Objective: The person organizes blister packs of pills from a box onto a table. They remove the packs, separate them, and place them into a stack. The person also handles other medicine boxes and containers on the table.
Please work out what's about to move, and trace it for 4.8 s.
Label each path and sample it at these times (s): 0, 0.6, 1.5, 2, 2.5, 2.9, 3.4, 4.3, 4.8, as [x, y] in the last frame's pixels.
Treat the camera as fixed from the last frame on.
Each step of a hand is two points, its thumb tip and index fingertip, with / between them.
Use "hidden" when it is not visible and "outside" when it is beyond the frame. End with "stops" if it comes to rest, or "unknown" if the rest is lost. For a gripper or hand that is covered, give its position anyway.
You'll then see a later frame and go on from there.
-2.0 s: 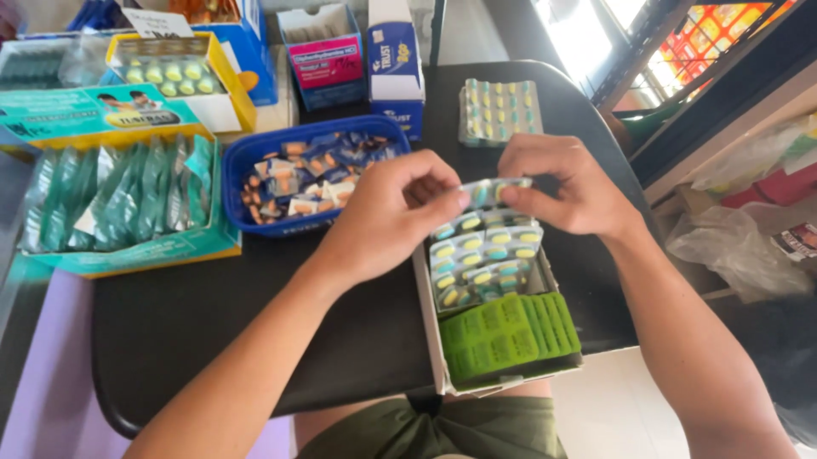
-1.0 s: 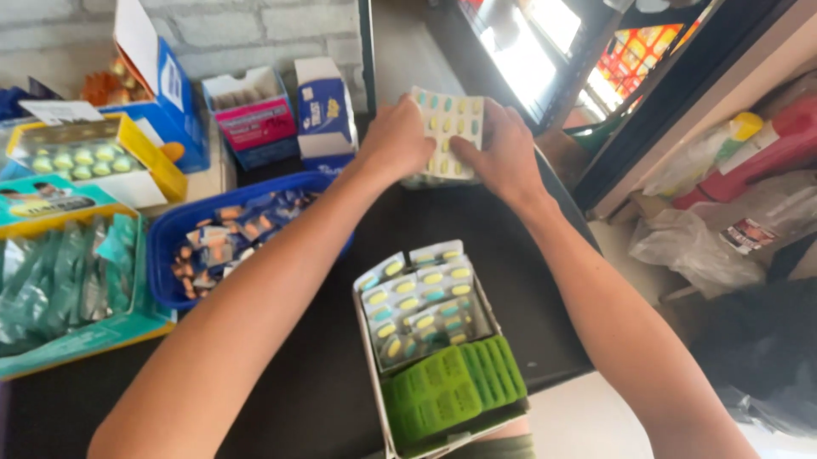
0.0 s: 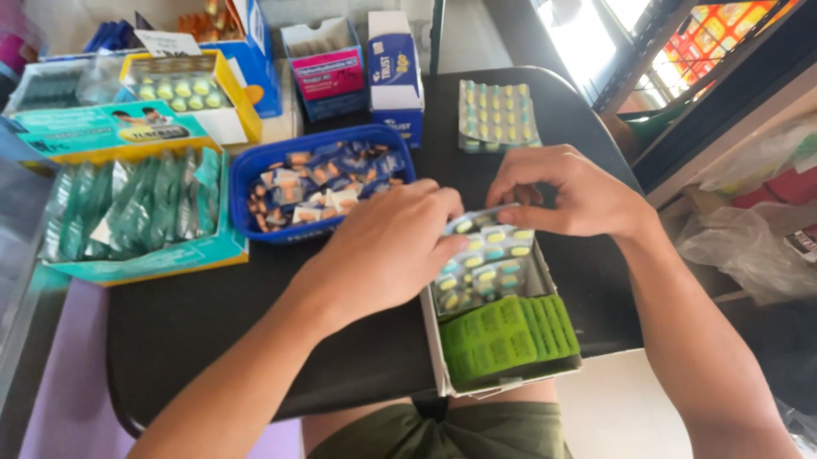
bunch of yellow and teal blister strips: [483, 222] [492, 268] [541, 108] [522, 109] [517, 120] [490, 117] stops
blister strip of mostly teal pills with green backing: hidden hidden hidden hidden hidden hidden hidden [563, 193] [565, 219]
blister strip of mostly yellow pills: hidden hidden hidden hidden hidden hidden hidden [545, 208] [489, 214]
blister strip of yellow and teal pills: hidden hidden hidden hidden hidden hidden hidden [577, 207] [559, 229]
left hand: [464, 244]/[449, 228] [480, 286]/[476, 277] [551, 94]/[537, 78] [498, 75]/[494, 58] [524, 79]/[502, 79] [513, 282]/[465, 273] [477, 333]/[471, 305] [550, 178]/[533, 155] [543, 199]/[519, 178]
right hand: [502, 218]/[497, 208] [520, 271]/[510, 263] [576, 64]/[575, 63] [547, 58]/[546, 67] [544, 63]/[548, 61] [521, 246]/[505, 222] [541, 307]/[518, 275] [579, 159]/[577, 143] [571, 175]/[576, 160]

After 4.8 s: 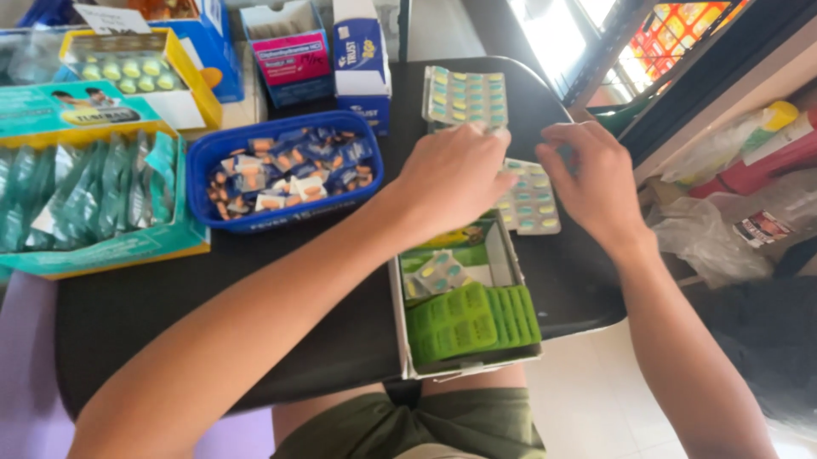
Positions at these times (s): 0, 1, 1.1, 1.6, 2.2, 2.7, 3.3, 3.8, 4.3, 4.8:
white cardboard box with green blister packs: [465, 297] [465, 297] [465, 297] [465, 297] [465, 297] [465, 297] [460, 291] [309, 338] [205, 325] [205, 325]
small green and yellow medicine box: [447, 255] [447, 255] [447, 255] [447, 255] [447, 255] [440, 265] [493, 200] [461, 163] [448, 186] [436, 175]
small cut blister piece with five pills: [440, 272] [466, 230] [503, 198] [513, 178] [506, 177] hidden hidden hidden hidden hidden
left hand: [512, 178]/[488, 157] [411, 229]/[417, 220] [412, 229]/[416, 219] [417, 216]/[420, 217] [412, 213]/[413, 217] [427, 212]/[415, 213] [440, 257]/[420, 187] [251, 305]/[283, 239] [151, 301]/[137, 233] [411, 371]/[378, 305]
right hand: [539, 155]/[545, 140] [466, 255]/[453, 220] [498, 220]/[486, 181] [512, 195]/[516, 170] [462, 248]/[458, 223] [471, 223]/[470, 206] [523, 171]/[534, 160] [489, 139]/[488, 118] [472, 160]/[466, 139] [473, 160]/[456, 120]

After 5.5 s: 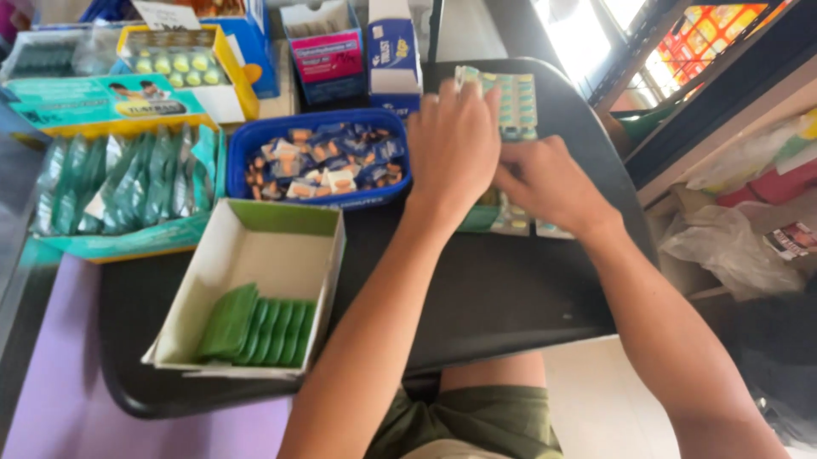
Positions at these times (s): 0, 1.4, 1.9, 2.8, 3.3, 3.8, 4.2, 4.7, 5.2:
small green and yellow medicine box: [483, 204] [475, 243] stops
blister strip of mostly teal pills with green backing: hidden [554, 191] [554, 191] [554, 191] [552, 188] [547, 190] [547, 182] [552, 149] [524, 109]
blister strip of yellow and teal pills: [553, 228] [583, 204] [589, 195] [595, 210] [625, 197] stops
small cut blister piece with five pills: hidden [574, 175] [558, 253] [556, 267] stops
left hand: [495, 95]/[476, 103] [490, 175]/[479, 160] [473, 171]/[480, 167] [501, 205]/[493, 190] [518, 165]/[511, 167] [519, 157]/[506, 158] [518, 160]/[502, 164] [534, 132]/[531, 134] [493, 84]/[506, 91]
right hand: [489, 171]/[493, 167] [556, 177]/[570, 157] [547, 256]/[545, 231] [592, 215]/[608, 180] [560, 181]/[563, 162] [548, 187]/[556, 174] [552, 172]/[559, 159] [570, 140]/[573, 126] [547, 106]/[537, 103]

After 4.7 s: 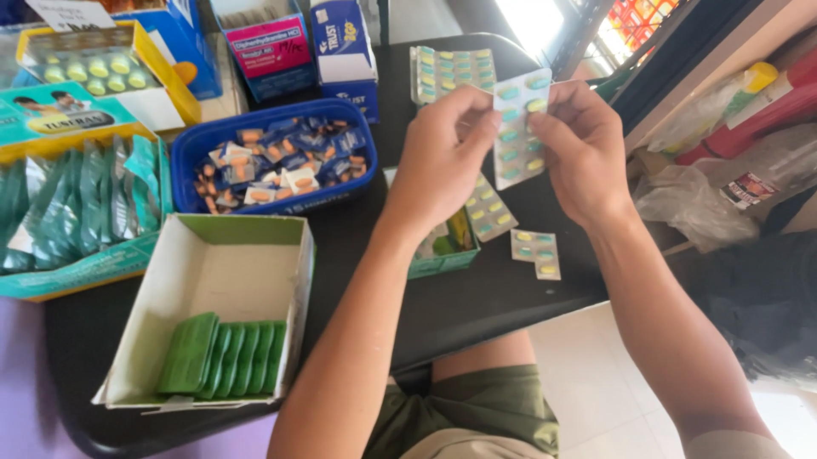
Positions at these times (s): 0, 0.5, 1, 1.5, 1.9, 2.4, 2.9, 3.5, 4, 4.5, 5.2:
blister strip of mostly teal pills with green backing: [521, 129] [486, 88] [502, 98] [493, 98] [496, 85] [487, 57] [481, 31] [502, 35] [526, 43] [533, 42] [528, 78]
left hand: [501, 112]/[498, 114] [451, 63]/[466, 70] [474, 74]/[481, 72] [476, 78]/[481, 72] [474, 67]/[477, 54] [465, 59]/[403, 36] [454, 68]/[444, 25] [473, 75]/[465, 45] [482, 80]/[483, 69] [493, 83]/[495, 92] [498, 88]/[493, 81]
right hand: [539, 118]/[541, 102] [512, 83]/[501, 81] [524, 105]/[552, 74] [552, 93]/[554, 94] [551, 104]/[538, 98] [528, 84]/[539, 78] [481, 119]/[510, 83] [500, 102]/[502, 118] [522, 96]/[514, 98] [531, 96]/[526, 108] [537, 86]/[531, 87]

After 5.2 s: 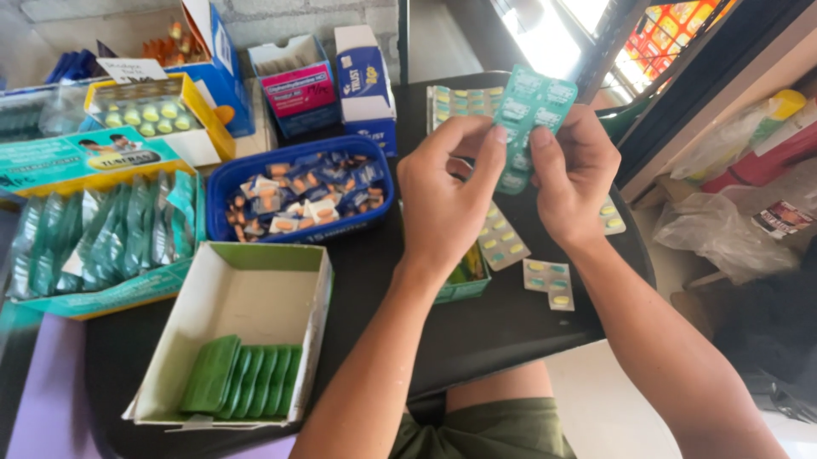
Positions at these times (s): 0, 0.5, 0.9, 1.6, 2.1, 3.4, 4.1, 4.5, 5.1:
blister strip of mostly teal pills with green backing: [529, 130] [515, 146] [512, 149] [512, 165] [515, 167] [524, 168] [527, 137] [528, 134] [505, 122]
left hand: [503, 134]/[499, 127] [498, 136]/[499, 136] [498, 137]/[499, 138] [496, 136]/[496, 144] [502, 139]/[504, 142] [507, 146]/[514, 145] [503, 141]/[511, 133] [502, 137]/[507, 130] [482, 126]/[489, 121]
right hand: [543, 129]/[538, 129] [529, 139]/[529, 139] [539, 136]/[530, 148] [537, 139]/[540, 166] [564, 138]/[556, 172] [574, 134]/[553, 163] [556, 135]/[546, 166] [572, 138]/[534, 153] [558, 125]/[543, 140]

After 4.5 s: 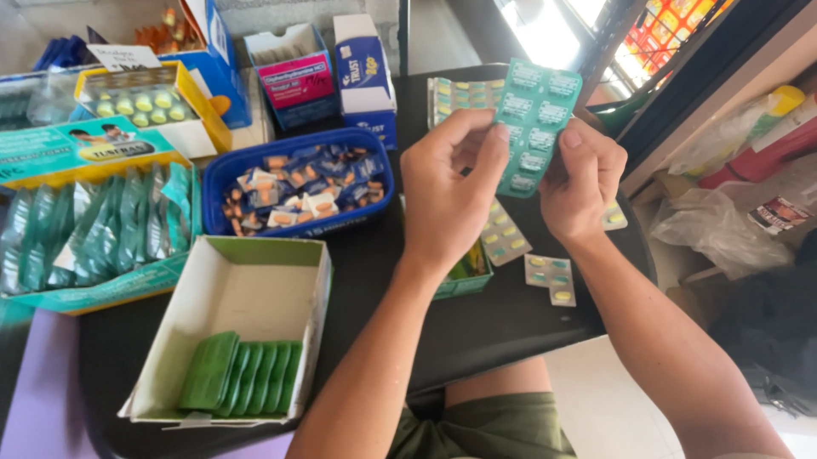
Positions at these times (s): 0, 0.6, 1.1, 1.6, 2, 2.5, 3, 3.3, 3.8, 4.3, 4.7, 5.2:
blister strip of mostly teal pills with green backing: [532, 129] [509, 115] [521, 110] [508, 117] [519, 138] [519, 160] [497, 165] [508, 151] [529, 108] [575, 167] [553, 210] [540, 210]
left hand: [507, 131]/[511, 124] [486, 119]/[493, 115] [500, 118]/[497, 115] [476, 111]/[485, 136] [517, 124]/[497, 117] [523, 132]/[508, 126] [492, 119]/[487, 123] [502, 120]/[488, 142] [517, 138]/[504, 89] [571, 170]/[570, 164] [525, 138]/[506, 159] [464, 164]/[441, 145]
right hand: [576, 133]/[536, 148] [563, 120]/[547, 134] [534, 128]/[518, 136] [529, 143]/[508, 142] [549, 125]/[531, 140] [550, 127]/[535, 133] [520, 148]/[499, 140] [533, 140]/[506, 135] [527, 127]/[533, 108] [591, 183]/[582, 151] [583, 216]/[549, 194] [521, 277]/[517, 258]

